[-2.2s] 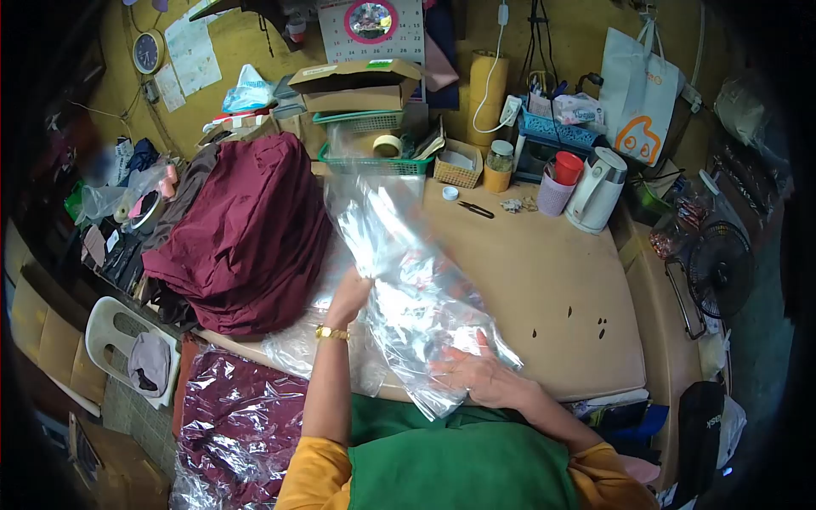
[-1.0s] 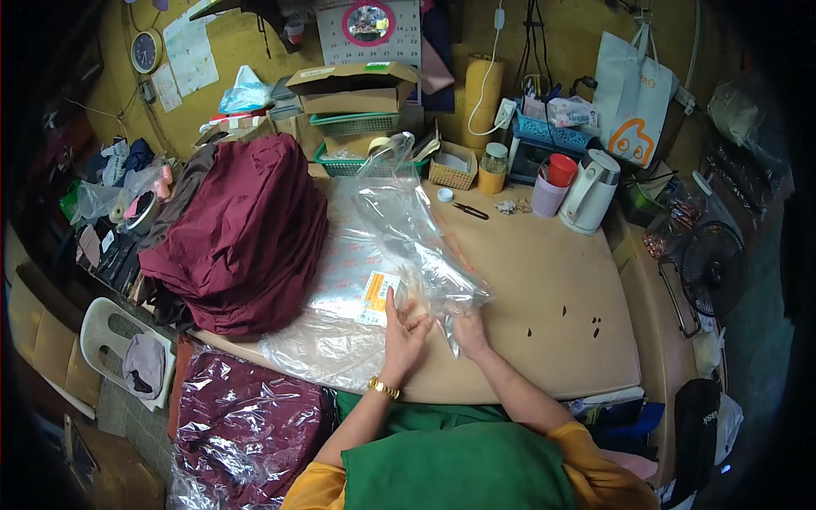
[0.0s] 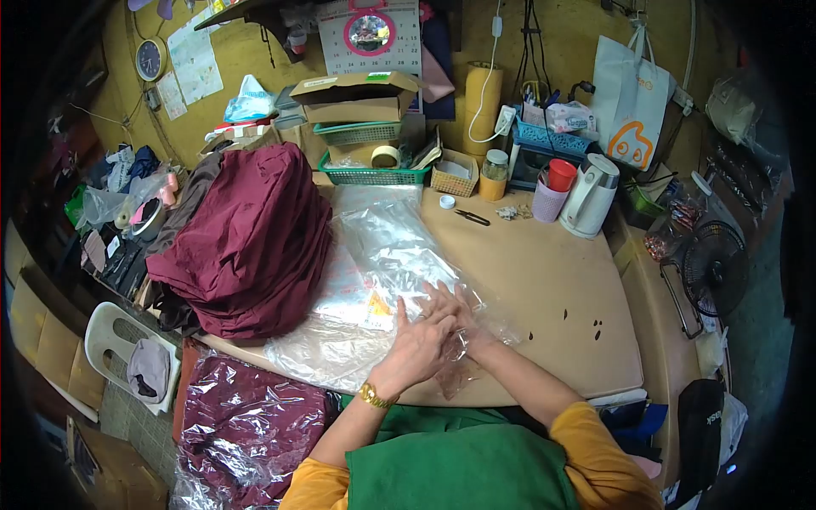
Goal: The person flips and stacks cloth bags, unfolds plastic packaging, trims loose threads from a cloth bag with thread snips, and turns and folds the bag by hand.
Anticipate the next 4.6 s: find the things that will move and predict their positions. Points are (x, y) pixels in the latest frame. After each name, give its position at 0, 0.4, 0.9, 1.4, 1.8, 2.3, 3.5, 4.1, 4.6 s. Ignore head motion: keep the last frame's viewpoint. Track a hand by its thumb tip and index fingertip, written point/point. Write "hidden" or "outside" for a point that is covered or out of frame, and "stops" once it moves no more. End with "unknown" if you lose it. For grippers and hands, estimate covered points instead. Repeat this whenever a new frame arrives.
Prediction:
clear plastic bag: (405, 274) (391, 284) (360, 281) (365, 272) (360, 265) (355, 278) stops
black thread snips: (472, 217) (472, 217) (472, 217) (472, 217) (472, 217) (472, 217) hidden hidden (477, 318)
maroon cloth bag with dark brown lining: (233, 219) (233, 219) (233, 219) (233, 219) (233, 219) (233, 219) (364, 302) (474, 347) (478, 348)
left hand: (445, 336)/(445, 322) (364, 322)/(335, 291) (307, 256)/(312, 259) (295, 238)/(304, 235) (346, 265)/(339, 254) (288, 279)/(267, 247) (449, 362)/(433, 325) (369, 329)/(346, 308) (378, 307)/(373, 294)
right hand: (424, 341)/(412, 305) (387, 348)/(372, 318) (395, 319)/(391, 276) (378, 329)/(375, 290) (346, 288)/(352, 255) (459, 242)/(472, 218) (466, 335)/(460, 320) (496, 356)/(488, 336) (483, 332)/(476, 315)

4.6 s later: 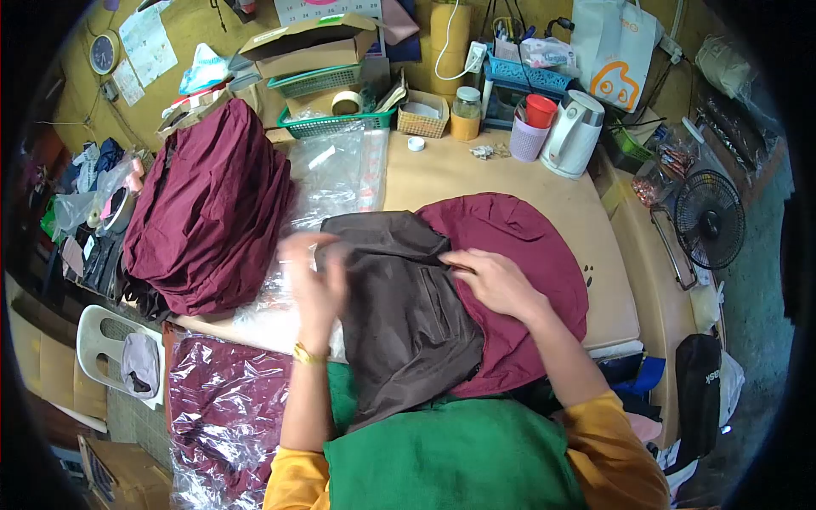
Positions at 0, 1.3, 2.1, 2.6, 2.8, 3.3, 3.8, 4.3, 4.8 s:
black thread snips: (454, 265) (388, 196) (382, 267) (364, 278) (354, 285) (346, 294) (406, 273) (415, 261) (347, 275)
left hand: (339, 261)/(330, 247) (361, 247)/(319, 205) (332, 278)/(319, 248) (336, 267)/(352, 271) (338, 265)/(351, 276) (353, 273)/(364, 284) (353, 273)/(324, 235) (351, 279)/(350, 287) (337, 269)/(347, 278)
right hand: (461, 281)/(452, 262) (374, 209)/(375, 182) (378, 264)/(392, 261) (394, 272)/(398, 248) (390, 286)/(384, 262) (393, 275)/(390, 268) (385, 269)/(401, 272) (393, 257)/(410, 267) (386, 277)/(383, 257)

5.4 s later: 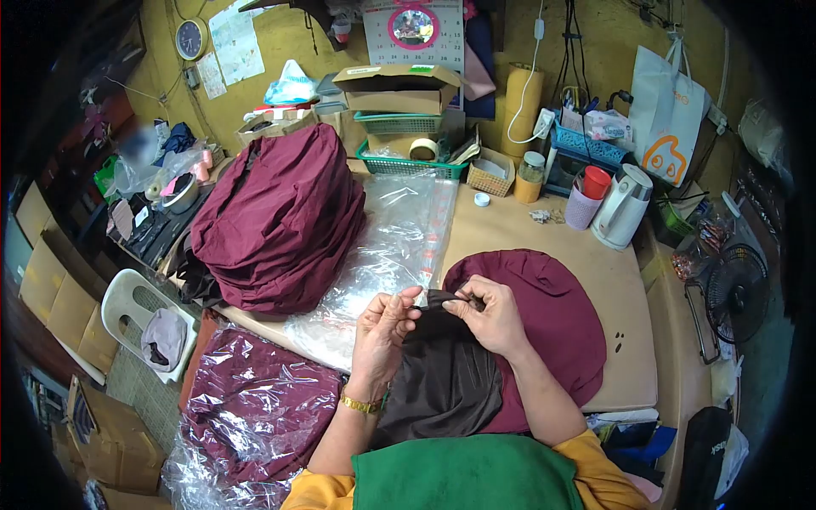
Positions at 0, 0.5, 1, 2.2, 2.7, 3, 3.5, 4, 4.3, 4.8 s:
black thread snips: (473, 302) (439, 296) (469, 295) (483, 293) (484, 288) (471, 292) (447, 299) hidden hidden hidden
maroon cloth bag with dark brown lining: (493, 353) (496, 350) (493, 352) (490, 350) (489, 350) (490, 352) (489, 354) (483, 340) (496, 331) (530, 308)
left hand: (398, 299)/(407, 310) (404, 300)/(415, 307) (421, 318)/(431, 319) (390, 306)/(398, 299) (405, 313)/(399, 315) (396, 303)/(403, 309) (401, 314)/(405, 321) (421, 316)/(410, 327) (417, 325)/(408, 341) (327, 317)/(314, 307)
right hand: (445, 303)/(461, 303) (448, 307)/(449, 289) (446, 297)/(452, 289) (449, 294)/(459, 298) (456, 287)/(467, 290) (449, 297)/(462, 276) (431, 309)/(439, 286) (481, 238)/(476, 240) (501, 265)/(501, 250) (539, 299)/(530, 279)

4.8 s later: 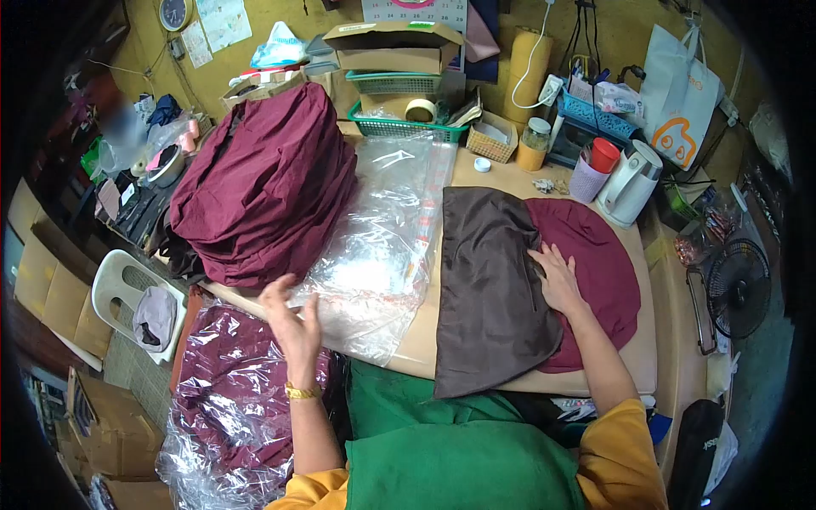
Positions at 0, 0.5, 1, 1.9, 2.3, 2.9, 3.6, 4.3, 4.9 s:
black thread snips: hidden hidden hidden (518, 275) (474, 294) (449, 297) (461, 291) (502, 272) (444, 307)
maroon cloth bag with dark brown lining: (533, 283) (533, 283) (536, 285) (549, 289) (541, 288) (527, 293) (537, 274) (528, 276) (531, 278)
left hand: (314, 293)/(300, 282) (445, 275)/(427, 251) (452, 256)/(430, 232) (438, 282)/(443, 290) (434, 283)/(443, 292) (426, 292)/(435, 304) (446, 319)/(442, 321) (417, 299)/(428, 294) (402, 295)/(424, 298)
right hand: (543, 275)/(534, 252) (488, 276)/(485, 272) (495, 287)/(490, 290) (499, 273)/(504, 273) (477, 303)/(480, 280) (460, 307)/(463, 301) (453, 279)/(458, 258) (477, 266)/(492, 268) (445, 318)/(452, 299)

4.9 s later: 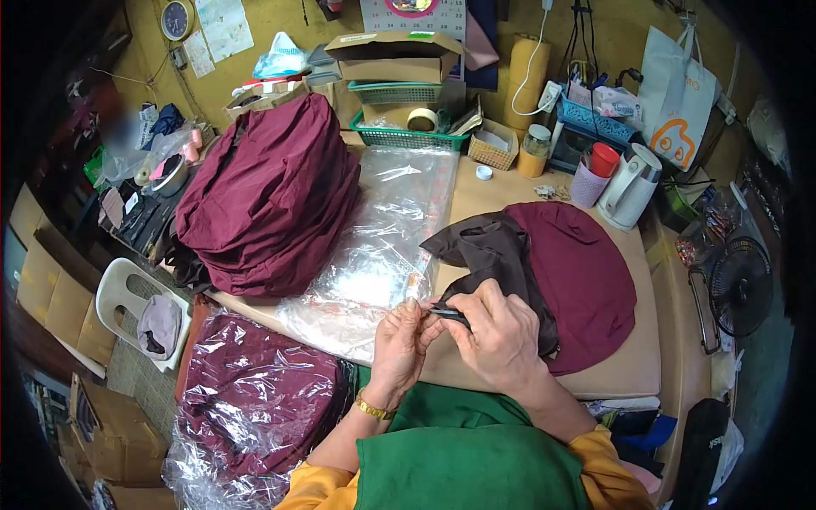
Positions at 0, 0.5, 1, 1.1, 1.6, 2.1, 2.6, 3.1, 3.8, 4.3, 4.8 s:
black thread snips: (449, 314) (471, 297) (444, 318) (445, 309) (481, 299) (478, 317) (476, 330) (479, 329) (488, 322) (499, 310) (510, 310)
left hand: (408, 303)/(429, 305) (415, 308)/(428, 320) (414, 305)/(424, 322) (416, 308)/(426, 325) (392, 302)/(421, 311) (450, 339)/(433, 332) (376, 288)/(374, 301) (417, 336)/(408, 337) (455, 316)/(457, 318) (448, 307)/(449, 290) (442, 308)/(441, 288)
right hand: (450, 324)/(457, 306) (462, 309)/(477, 297) (448, 326)/(451, 309) (451, 319)/(455, 303) (455, 309)/(471, 285) (484, 288)/(486, 292) (462, 332)/(473, 323) (466, 334)/(476, 323) (465, 317)/(476, 316) (477, 308)/(489, 319) (487, 307)/(503, 321)

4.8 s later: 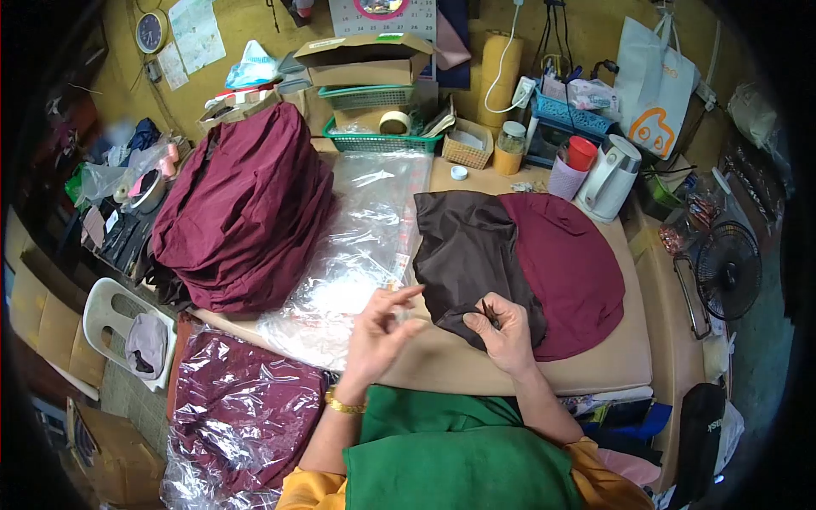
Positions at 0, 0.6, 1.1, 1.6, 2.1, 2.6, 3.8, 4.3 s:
black thread snips: (490, 314) (468, 337) (449, 344) (436, 347) (414, 339) (391, 350) (496, 192) (496, 192)
maroon cloth bag with dark brown lining: (519, 272) (516, 272) (513, 275) (510, 278) (508, 278) (506, 279) (493, 316) (377, 166)
left hand: (419, 316)/(417, 295) (415, 316)/(422, 312) (408, 339)/(410, 339) (385, 342)/(383, 349) (377, 332)/(387, 343) (378, 330)/(387, 341) (371, 394)/(369, 383) (221, 288)/(229, 273)
right hand: (465, 313)/(483, 325) (451, 326)/(461, 324) (425, 365)/(423, 355) (428, 344)/(437, 341) (422, 343)/(428, 325) (411, 348)/(418, 334) (428, 239)/(435, 215) (497, 3)/(496, 7)

